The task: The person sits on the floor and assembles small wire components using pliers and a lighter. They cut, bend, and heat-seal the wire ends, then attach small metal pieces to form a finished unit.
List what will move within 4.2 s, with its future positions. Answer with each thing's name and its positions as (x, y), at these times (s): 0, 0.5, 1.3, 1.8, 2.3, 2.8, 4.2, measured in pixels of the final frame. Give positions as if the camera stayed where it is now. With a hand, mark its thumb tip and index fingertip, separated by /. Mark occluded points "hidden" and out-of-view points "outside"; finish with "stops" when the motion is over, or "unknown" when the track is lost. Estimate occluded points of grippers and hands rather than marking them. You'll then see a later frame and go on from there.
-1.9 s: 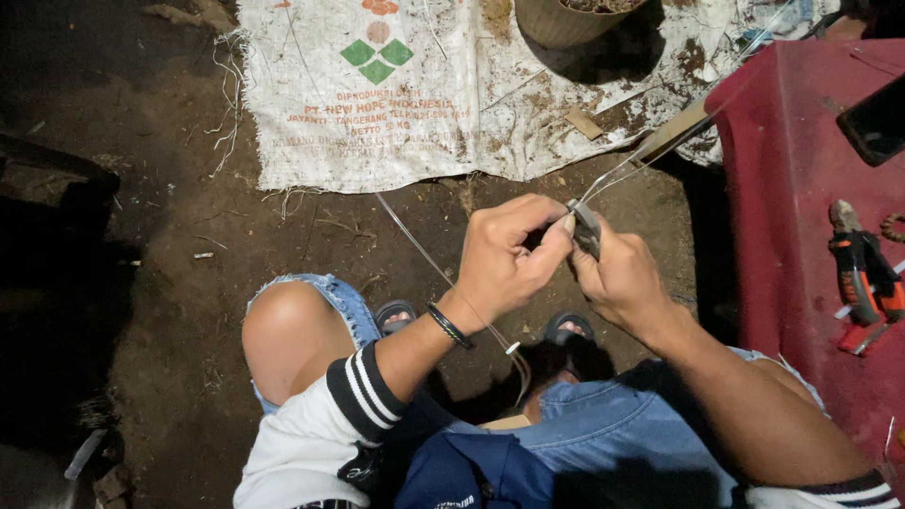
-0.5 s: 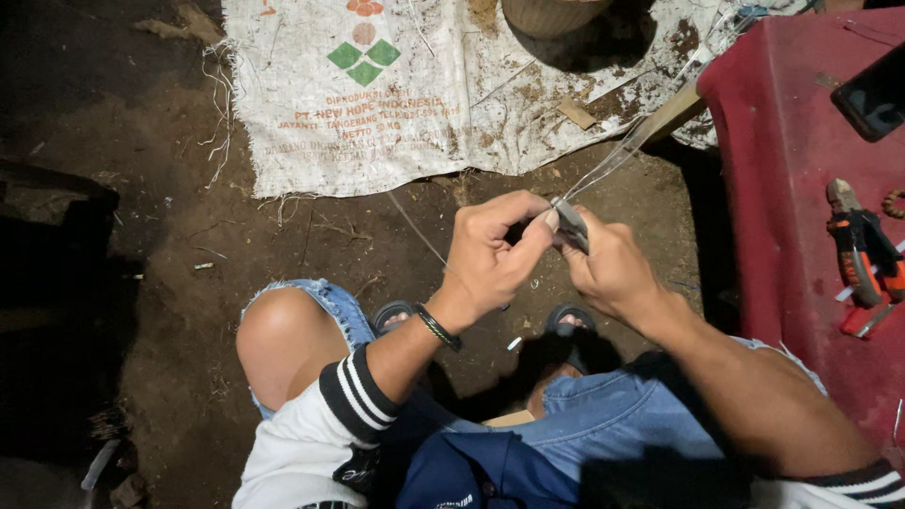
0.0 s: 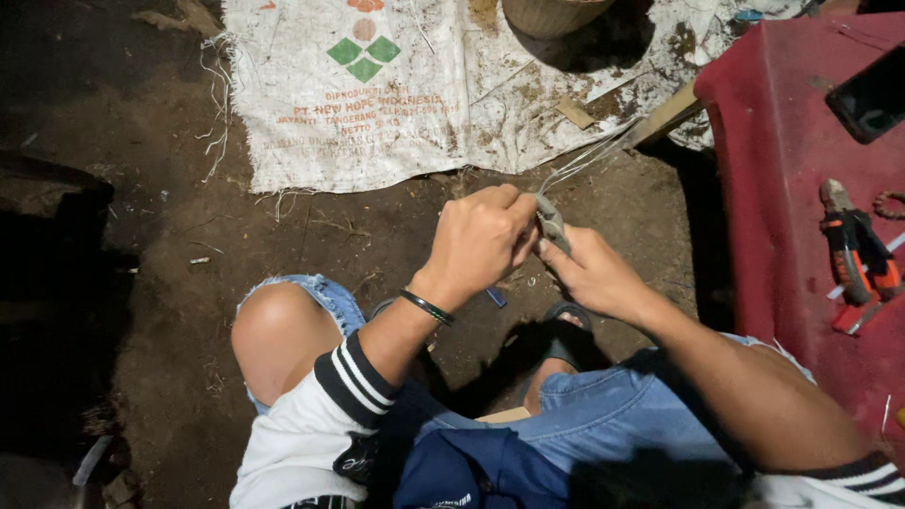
bunch of thin silver wires: (540, 192) (419, 142) (500, 208) (531, 202) (525, 195) (526, 199) (463, 170)
gray metal slip-joint pliers: (556, 229) (623, 224) (831, 173) stops
left hand: (530, 227)/(519, 218) (432, 131)/(432, 127) (500, 165)/(510, 161) (523, 180)/(526, 178) (512, 169)/(522, 161) (519, 176)/(528, 168) (309, 90)/(287, 70)
right hand: (537, 245)/(538, 256) (611, 248)/(618, 237) (681, 164)/(691, 139) (538, 216)/(528, 220) (537, 219)/(521, 216) (537, 218)/(524, 210) (560, 222)/(555, 213)

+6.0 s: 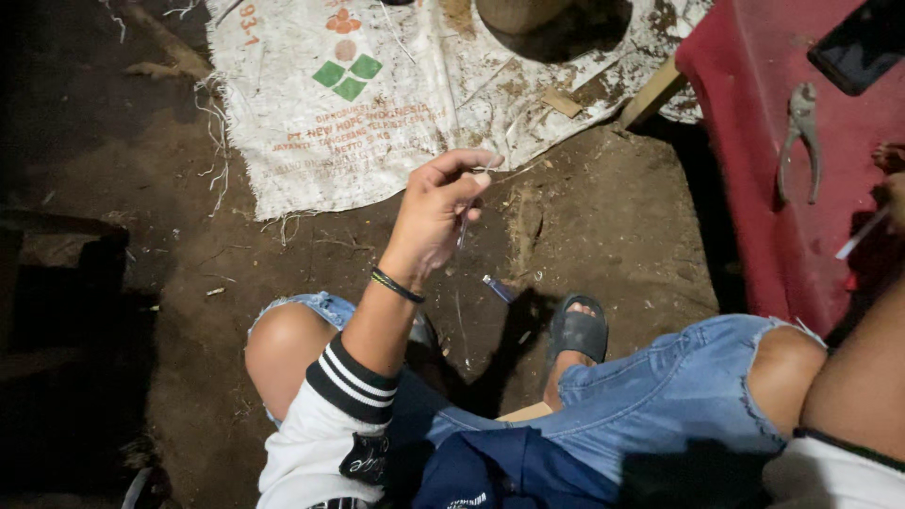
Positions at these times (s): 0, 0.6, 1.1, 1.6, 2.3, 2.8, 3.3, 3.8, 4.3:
bunch of thin silver wires: (470, 205) (495, 211) (526, 210) (532, 219) (506, 261) (458, 222) (466, 223) (492, 243) (514, 290)
orange and black wire cutters: hidden (588, 217) (569, 220) (575, 225) (576, 240) (817, 149) (832, 175) (852, 214) (852, 214)
left hand: (484, 181)/(493, 160) (505, 205)/(517, 188) (522, 217)/(536, 202) (526, 229)/(539, 208) (522, 259)/(557, 194) (474, 195)/(482, 134) (493, 186)/(492, 122) (515, 207)/(526, 144) (552, 251)/(575, 205)

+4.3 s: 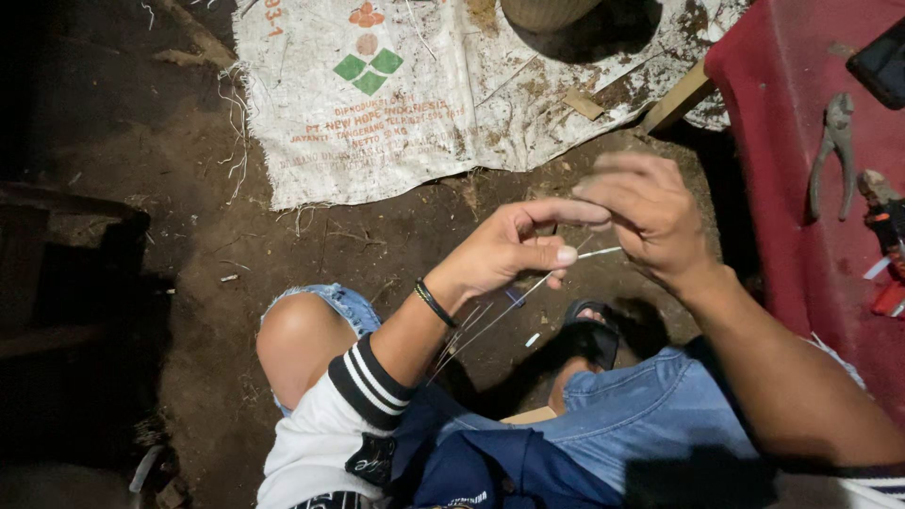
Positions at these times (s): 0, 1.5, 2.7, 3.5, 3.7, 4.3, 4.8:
bunch of thin silver wires: (530, 290) (551, 209) (548, 208) (556, 204) (553, 207) (548, 206) (524, 203)
left hand: (573, 251)/(598, 205) (533, 191)/(525, 156) (538, 193)/(531, 161) (547, 201)/(544, 177) (541, 197)/(533, 174) (536, 194)/(529, 168) (483, 164)/(484, 171)
right hand: (596, 207)/(585, 180) (560, 215)/(557, 216) (551, 224)/(551, 215) (562, 220)/(559, 215) (560, 223)/(558, 218) (558, 214)/(555, 212) (542, 214)/(536, 216)

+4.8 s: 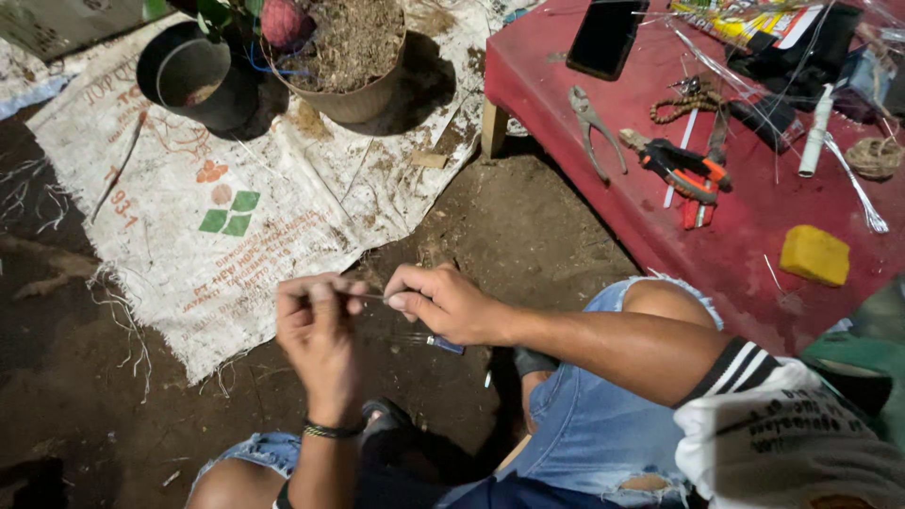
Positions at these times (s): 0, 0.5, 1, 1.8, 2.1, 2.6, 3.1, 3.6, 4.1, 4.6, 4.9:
bunch of thin silver wires: (373, 297) (310, 302) (308, 306) (348, 315) (358, 311) (338, 317) (311, 317) (315, 297) (393, 257) (360, 291) (315, 305)
left hand: (318, 285)/(324, 289) (125, 320)/(129, 335) (130, 328)/(118, 342) (266, 291)/(273, 297) (284, 288)/(293, 293) (232, 297)/(239, 302) (143, 323)/(152, 332) (143, 324)/(157, 311) (343, 294)/(338, 281) (328, 279)/(334, 277) (225, 293)/(235, 297)
right hand: (394, 298)/(393, 300) (406, 289)/(410, 290) (415, 291)/(421, 294) (387, 332)/(362, 318) (379, 305)/(366, 306) (386, 319)/(386, 329) (400, 308)/(403, 319) (410, 290)/(414, 302) (417, 268)/(416, 278) (401, 304)/(400, 303) (405, 317)/(403, 314)

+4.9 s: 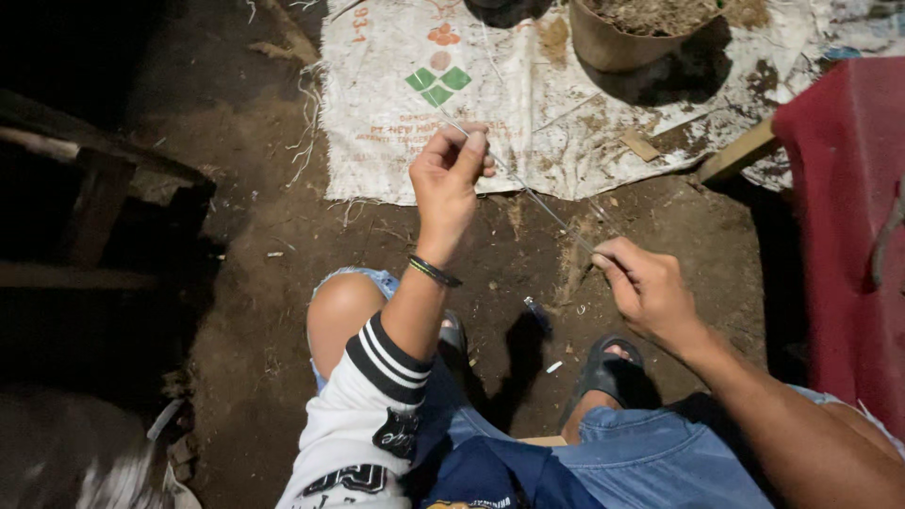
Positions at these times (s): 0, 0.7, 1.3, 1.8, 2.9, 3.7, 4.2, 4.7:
bunch of thin silver wires: (534, 197) (514, 205) (514, 207) (519, 205) (551, 222) (581, 239) (560, 226) (535, 212)
left hand: (475, 137)/(477, 145) (421, 123)/(396, 98) (410, 122)/(399, 104) (394, 120)/(374, 104) (528, 181)/(519, 161) (570, 216)/(560, 209) (524, 182)/(517, 153) (415, 132)/(379, 109)
right hand: (600, 260)/(599, 257) (596, 275)/(595, 265) (601, 276)/(593, 258) (625, 273)/(619, 266) (593, 285)/(576, 271) (596, 271)/(589, 257) (590, 275)/(582, 253) (618, 269)/(599, 269)

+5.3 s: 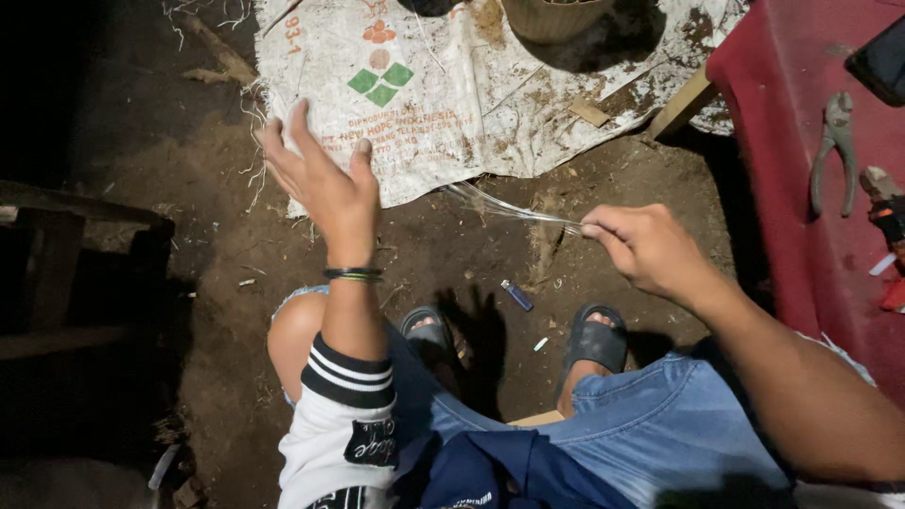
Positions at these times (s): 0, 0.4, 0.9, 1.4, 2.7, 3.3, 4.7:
bunch of thin silver wires: (516, 211) (499, 269) (509, 261) (528, 269) (551, 214) (478, 192) (553, 251)
left hand: (371, 141)/(327, 112) (559, 267)/(555, 257) (560, 259)/(565, 250) (567, 253)/(572, 249) (553, 194)/(554, 193) (373, 130)/(374, 134) (550, 254)/(540, 255)
right hand: (587, 234)/(582, 228) (586, 269)/(573, 258) (608, 248)/(605, 240) (606, 234)/(608, 228) (562, 207)/(555, 186) (555, 234)/(552, 242) (584, 256)/(570, 249)

